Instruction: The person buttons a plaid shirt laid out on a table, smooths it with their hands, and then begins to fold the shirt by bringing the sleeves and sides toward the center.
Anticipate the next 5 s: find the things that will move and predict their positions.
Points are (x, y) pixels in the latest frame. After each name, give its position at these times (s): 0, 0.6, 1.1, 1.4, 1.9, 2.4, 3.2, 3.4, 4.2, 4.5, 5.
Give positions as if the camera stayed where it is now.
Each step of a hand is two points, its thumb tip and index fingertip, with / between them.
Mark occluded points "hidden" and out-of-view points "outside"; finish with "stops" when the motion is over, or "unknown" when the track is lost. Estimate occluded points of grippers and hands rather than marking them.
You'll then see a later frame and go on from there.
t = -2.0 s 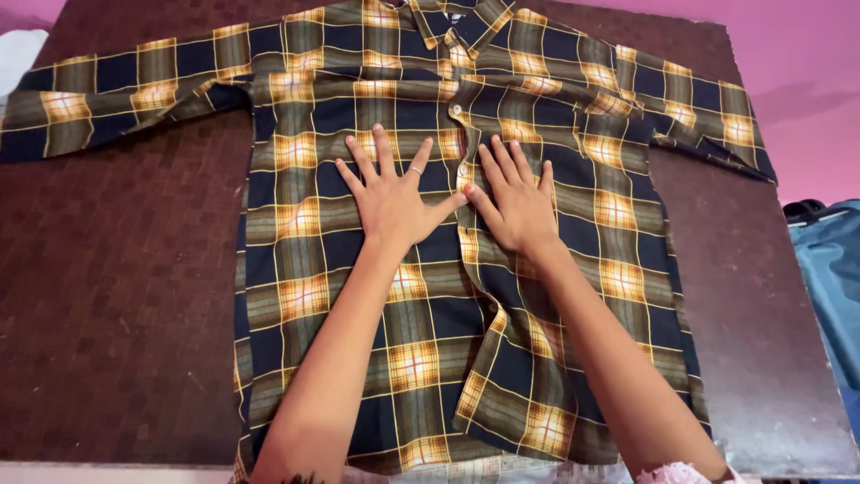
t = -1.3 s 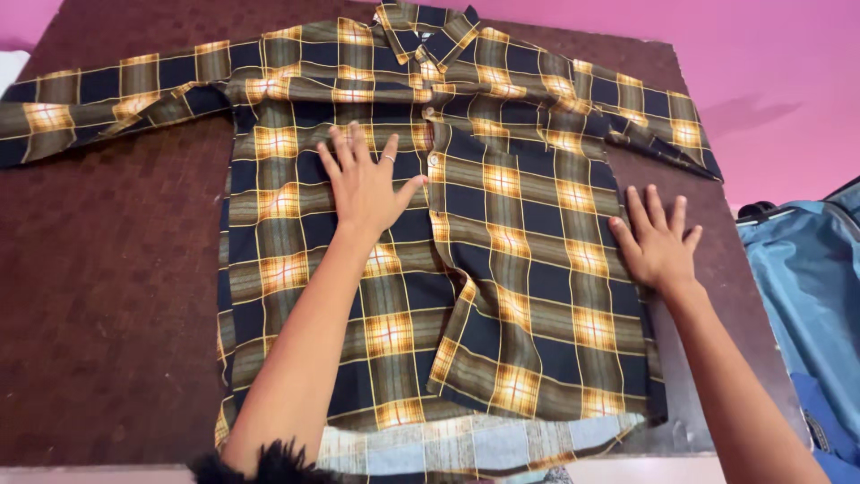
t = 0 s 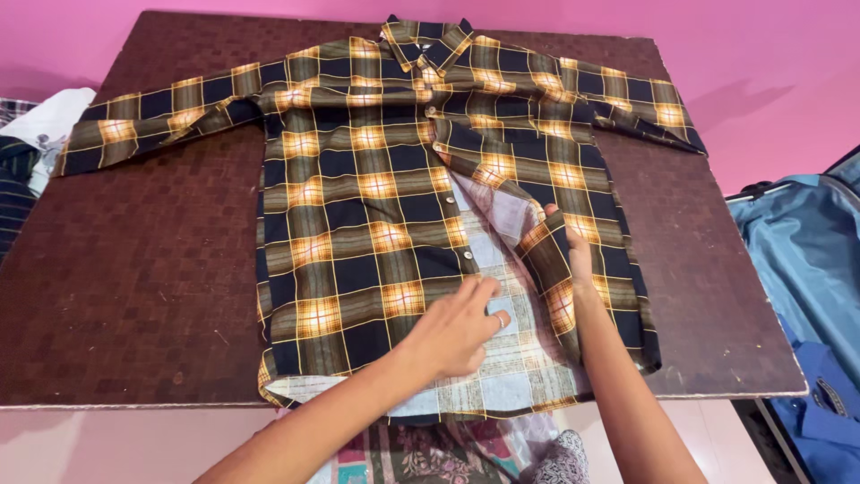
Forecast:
left hand: (476, 347)/(503, 319) (459, 223)/(452, 191) (439, 228)/(448, 200) (446, 223)/(448, 202) (455, 215)/(453, 201) (451, 212)/(448, 202) (453, 204)/(440, 205) (452, 203)/(443, 202) stops
right hand: (559, 221)/(548, 208) (548, 213)/(541, 210) (482, 242)/(469, 242) (464, 207)/(459, 194) (461, 207)/(471, 204) (467, 197)/(469, 199) (468, 209)/(467, 211) (469, 209)/(468, 212) (464, 213)/(464, 212) stops

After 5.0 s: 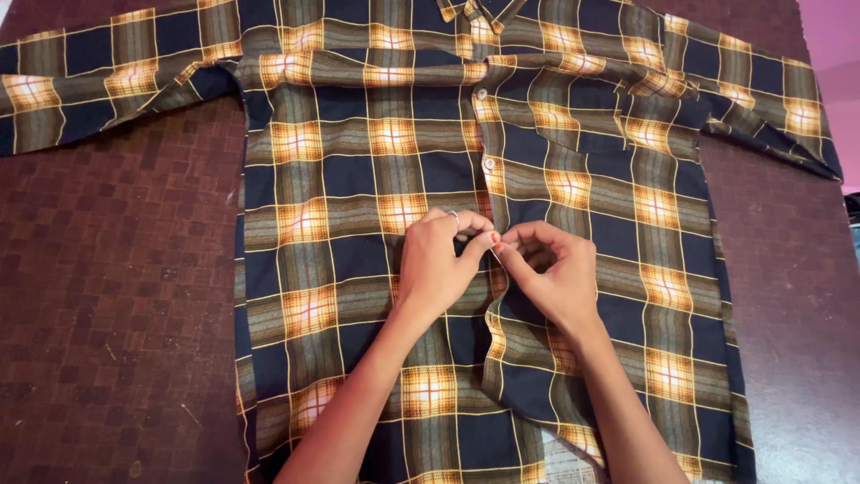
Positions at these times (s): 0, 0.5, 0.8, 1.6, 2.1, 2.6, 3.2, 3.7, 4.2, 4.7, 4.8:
left hand: (494, 235)/(488, 227) (497, 234)/(489, 231) (498, 238)/(485, 240) (508, 232)/(502, 228) (530, 274)/(498, 238) (524, 267)/(495, 228) (506, 249)/(500, 235) (499, 239)/(496, 233) (496, 231)/(496, 226) (487, 225)/(490, 222) (487, 225)/(490, 222)
right hand: (500, 245)/(504, 239) (504, 240)/(506, 240) (498, 243)/(509, 234) (520, 235)/(517, 236) (525, 239)/(520, 239) (517, 243)/(512, 242) (513, 239)/(511, 242) stops

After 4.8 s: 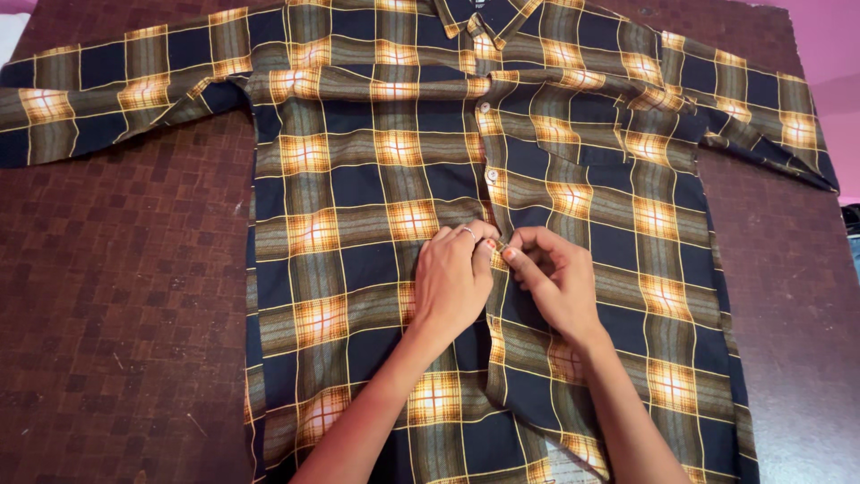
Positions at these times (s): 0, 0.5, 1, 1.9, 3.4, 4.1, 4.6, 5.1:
navy and yellow plaid shirt: (488, 233) (491, 233) (489, 235) (475, 216) (475, 193) (475, 214) (496, 238) (499, 244)
left hand: (489, 241)/(492, 238) (498, 251)/(492, 242) (503, 251)/(494, 245) (458, 208)/(418, 160) (473, 252)/(464, 204) (464, 275)/(463, 236) (515, 314)/(527, 296) (500, 406)/(500, 290)
right hand: (509, 252)/(509, 252) (512, 251)/(512, 255) (519, 247)/(513, 254) (561, 223)/(597, 184) (497, 226)/(521, 178) (608, 332)/(636, 283) (654, 403)/(630, 361) (640, 457)/(643, 402)

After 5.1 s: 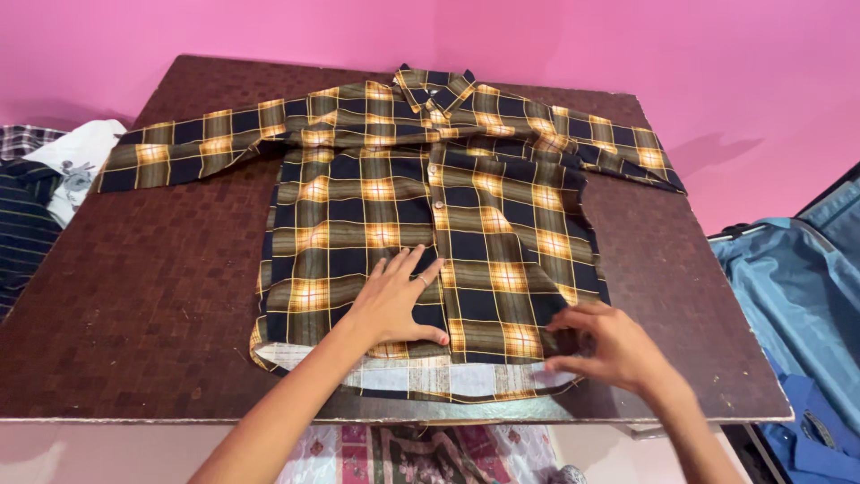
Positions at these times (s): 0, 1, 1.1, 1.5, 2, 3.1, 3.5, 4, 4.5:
navy and yellow plaid shirt: (435, 218) (428, 207) (427, 205) (423, 202) (423, 208) stops
left hand: (446, 342)/(442, 257) (425, 269)/(421, 237) (424, 265)/(421, 234) (436, 246)/(436, 234) (433, 247)/(435, 241) (435, 246)/(439, 242) (443, 243)/(439, 241) (435, 234)/(434, 235) (437, 238)/(439, 235)
right hand: (549, 364)/(552, 328) (428, 256)/(433, 243) (426, 252)/(438, 243) (449, 243)/(449, 226) (452, 258)/(450, 239) (448, 259)/(464, 224) (447, 257)/(462, 229) (451, 253)/(460, 238) (454, 252)/(464, 245)

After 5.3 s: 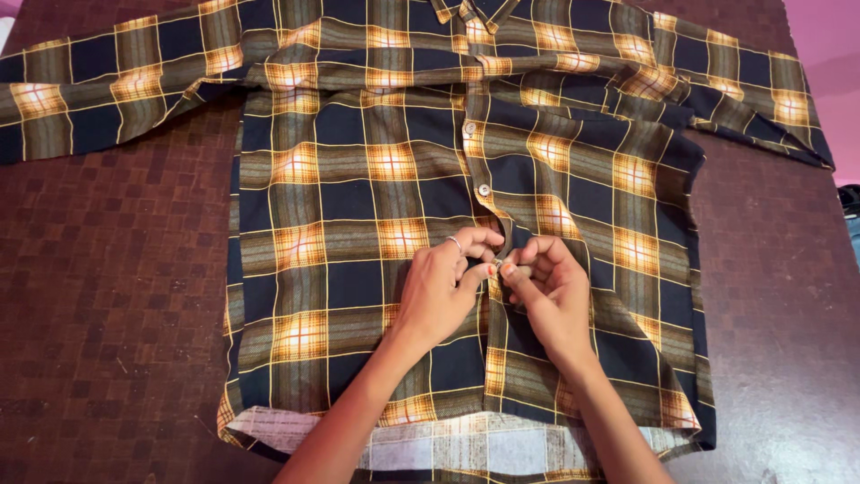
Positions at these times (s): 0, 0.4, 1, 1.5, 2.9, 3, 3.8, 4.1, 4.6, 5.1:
navy and yellow plaid shirt: (476, 200) (473, 202) (469, 204) (468, 204) (468, 203) (469, 203) (473, 202) (471, 200) (468, 189) (462, 186)
left hand: (489, 266)/(497, 236) (494, 269)/(494, 228) (481, 272)/(486, 217) (483, 273)/(488, 236) (492, 278)/(486, 246) (496, 276)/(482, 264) (496, 274)/(485, 266) (498, 269)/(485, 259) (466, 235)/(431, 179) (461, 241)/(437, 184)
right hand: (506, 267)/(524, 259) (503, 270)/(516, 250) (503, 271)/(513, 230) (503, 273)/(510, 228) (503, 264)/(504, 261) (505, 264)/(505, 260) (509, 264)/(508, 262) (507, 264)/(503, 264) (510, 240)/(541, 200) (502, 264)/(532, 206)

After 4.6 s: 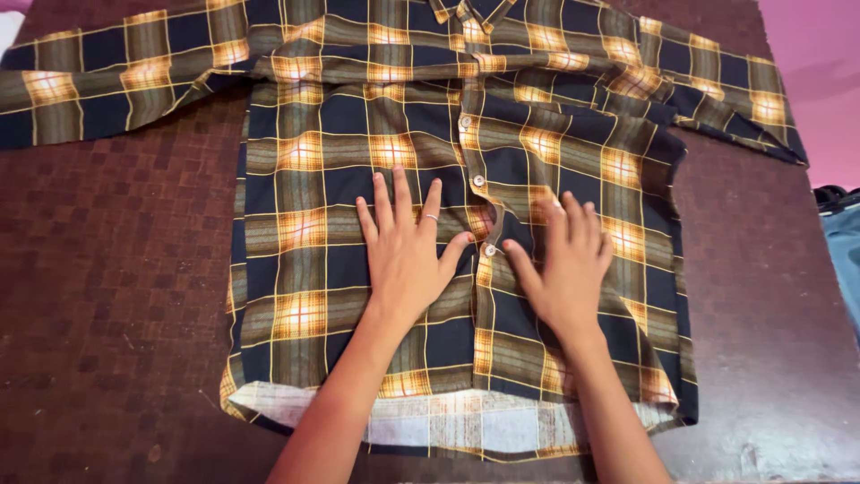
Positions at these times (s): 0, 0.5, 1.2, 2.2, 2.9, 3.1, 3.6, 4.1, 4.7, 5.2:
navy and yellow plaid shirt: (472, 190) (466, 186) (482, 230) (468, 202) (479, 196) (477, 200) (490, 222) (487, 243) (473, 219) (508, 232)
left hand: (469, 234)/(435, 179) (463, 240)/(442, 183) (496, 262)/(472, 202) (464, 201)/(438, 153) (505, 352)/(501, 262) (500, 438)/(520, 342) (523, 421)/(529, 407) (530, 442)/(522, 437) (509, 308)/(495, 238) (432, 259)/(401, 197)
right hand: (511, 240)/(542, 202) (503, 263)/(533, 207) (507, 254)/(526, 199) (618, 222)/(640, 180) (618, 428)/(593, 345) (643, 438)/(600, 368) (667, 424)/(635, 393) outside/(642, 442) (548, 270)/(565, 215) (628, 302)/(639, 248)

